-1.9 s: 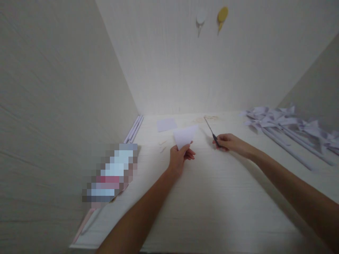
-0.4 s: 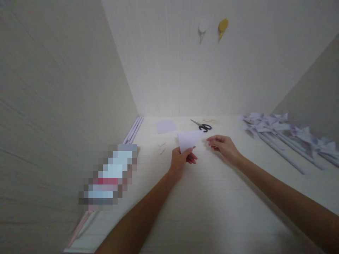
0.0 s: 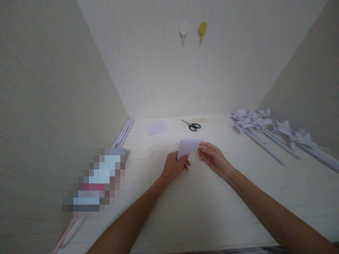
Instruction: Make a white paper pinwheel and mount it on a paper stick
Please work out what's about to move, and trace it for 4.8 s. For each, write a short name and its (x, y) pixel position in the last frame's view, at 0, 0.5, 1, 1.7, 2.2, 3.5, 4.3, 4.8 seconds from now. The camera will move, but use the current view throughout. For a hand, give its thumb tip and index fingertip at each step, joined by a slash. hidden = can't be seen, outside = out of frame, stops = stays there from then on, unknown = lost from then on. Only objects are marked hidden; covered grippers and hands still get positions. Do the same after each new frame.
white paper square: (188, 146) (192, 152) (195, 150) (195, 154) (193, 156) (193, 156) (195, 157) (196, 165)
left hand: (188, 156)/(190, 159) (195, 160)/(194, 162) (191, 153)/(195, 156) (192, 155)/(195, 155) (187, 151)/(189, 155) (187, 151)/(188, 158) (187, 153)/(181, 165) (189, 154)/(187, 156)
right hand: (201, 148)/(199, 147) (203, 145)/(202, 151) (204, 146)/(200, 148) (203, 147)/(200, 148) (201, 152)/(199, 149) (204, 145)/(202, 150) (206, 145)/(209, 149) (202, 149)/(207, 154)

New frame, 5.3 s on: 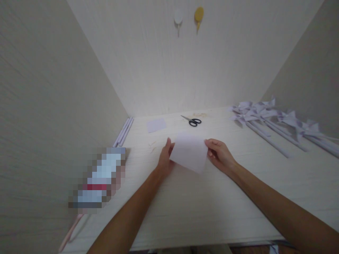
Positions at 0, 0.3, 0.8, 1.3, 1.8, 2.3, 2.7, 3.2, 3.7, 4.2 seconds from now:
white paper square: (189, 152) (190, 140) (186, 143) (183, 141) (181, 142) (181, 143) (180, 142) (178, 141) (182, 142) (186, 140)
black-handled scissors: (192, 121) (192, 121) (192, 121) (192, 121) (190, 121) (190, 122) (190, 111) (213, 140) (208, 150) (215, 145)
left hand: (171, 138)/(182, 147) (179, 141)/(186, 147) (183, 146)/(182, 145) (180, 145)/(180, 142) (178, 144)/(178, 142) (178, 144)/(178, 143) (178, 143)/(178, 142) (175, 141)/(175, 141) (179, 143)/(180, 144) (186, 147)/(187, 146)
right hand: (204, 142)/(207, 147) (205, 140)/(207, 143) (204, 140)/(204, 146) (204, 124)/(202, 128) (196, 120)/(198, 120) (193, 125)/(194, 125) (191, 118)/(191, 121) (199, 145)/(201, 146) (190, 155)/(195, 155) (197, 147)/(201, 149)

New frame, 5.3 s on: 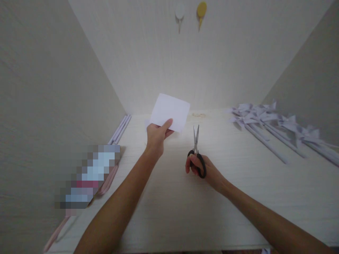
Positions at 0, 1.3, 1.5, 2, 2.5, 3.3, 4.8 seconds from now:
white paper square: (169, 113) (177, 118) (176, 118) (177, 118) (176, 117) (176, 118) (179, 120)
black-handled scissors: (196, 151) (189, 156) stops
left hand: (173, 120)/(171, 118) (179, 124)/(177, 123) (179, 124)/(177, 123) (180, 124)/(178, 123) (180, 124)/(178, 125) (180, 124)/(178, 125) (182, 127)/(180, 127)
right hand: (190, 155)/(189, 172) (183, 162)/(190, 176) stops

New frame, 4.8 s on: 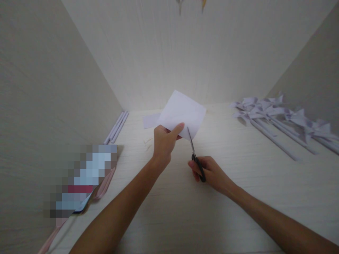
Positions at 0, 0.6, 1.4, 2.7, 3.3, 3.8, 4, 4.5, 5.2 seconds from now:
white paper square: (182, 115) (183, 116) (185, 119) (186, 121) (184, 119) (173, 113) (190, 127) (195, 130) (193, 126)
black-handled scissors: (194, 154) (194, 154) (194, 153) (194, 152) (194, 153) (214, 143) (227, 140) (230, 141) (231, 138)
left hand: (186, 123)/(183, 123) (186, 124)/(184, 127) (188, 126)/(185, 129) (189, 128)/(187, 131) (186, 126)/(184, 127) (178, 123)/(175, 121) (184, 128)/(184, 130) (190, 128)/(189, 130) (193, 135)/(189, 133)
right hand: (187, 161)/(197, 177) (187, 161)/(197, 177) (187, 160)/(196, 176) (186, 159)/(197, 176) (186, 160)/(196, 175) (200, 145)/(197, 158) (206, 140)/(207, 147) (205, 143)/(211, 147) (208, 140)/(210, 146)

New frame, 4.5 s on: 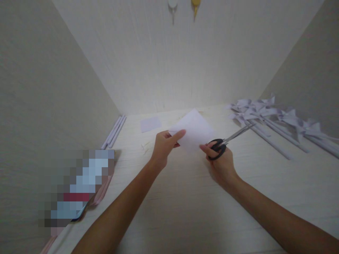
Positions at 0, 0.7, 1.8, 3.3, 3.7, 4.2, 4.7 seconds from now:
white paper square: (192, 132) (189, 129) (176, 118) stops
black-handled scissors: (225, 142) (226, 140) (192, 158) stops
left hand: (186, 131)/(186, 132) (190, 137)/(186, 135) (179, 125)/(175, 124) stops
right hand: (201, 145)/(208, 148) (204, 141)/(207, 147) (185, 163)/(194, 181) stops

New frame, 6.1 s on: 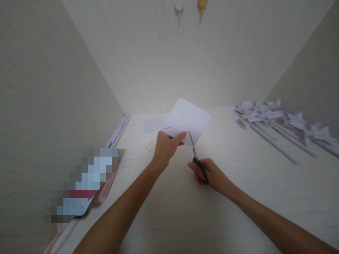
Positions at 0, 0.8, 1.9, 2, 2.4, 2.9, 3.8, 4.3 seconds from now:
white paper square: (186, 123) (190, 126) (168, 116) (169, 116) (186, 130) (191, 132) (189, 120) (181, 115)
black-handled scissors: (195, 157) (197, 156) (193, 159) (197, 156) (221, 144) (221, 146) (217, 145) (199, 155)
left hand: (189, 131)/(185, 133) (191, 134)/(188, 135) (176, 125)/(171, 123) (176, 125)/(171, 122) (182, 129)/(182, 132) (189, 133)/(187, 133) (190, 132)/(188, 132) (184, 126)/(185, 126)
right hand: (187, 162)/(198, 182) (188, 160)/(198, 180) (186, 167)/(196, 181) (189, 161)/(197, 178) (210, 141)/(204, 151) (201, 149)/(204, 152) (203, 147)/(199, 158) (192, 158)/(195, 179)

